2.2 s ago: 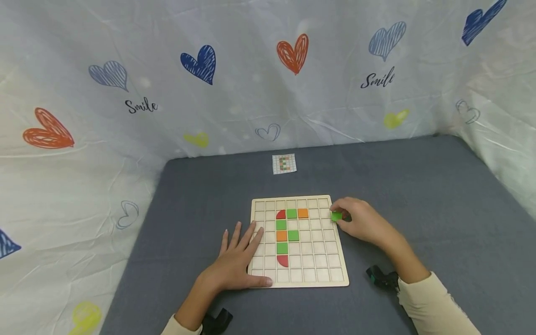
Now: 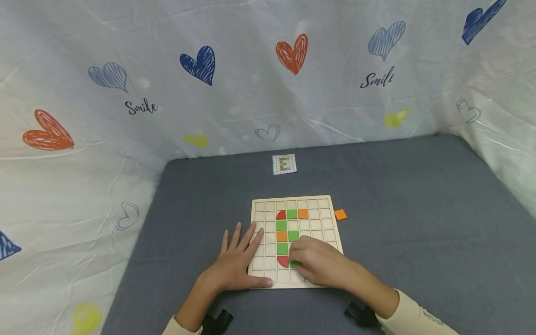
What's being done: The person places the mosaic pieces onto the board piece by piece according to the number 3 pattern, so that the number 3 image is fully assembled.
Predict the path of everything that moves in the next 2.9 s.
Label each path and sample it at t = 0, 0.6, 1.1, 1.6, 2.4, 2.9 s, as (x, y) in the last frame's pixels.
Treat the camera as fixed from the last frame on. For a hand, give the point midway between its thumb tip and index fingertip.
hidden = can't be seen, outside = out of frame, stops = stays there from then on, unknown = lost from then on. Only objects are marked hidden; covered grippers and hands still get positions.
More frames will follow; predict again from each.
orange square mosaic tile: (340, 215) (340, 216) (340, 217) (342, 219) (333, 237) (318, 254)
right hand: (293, 265) (324, 228) (336, 218) (337, 221) (328, 241) (315, 257)

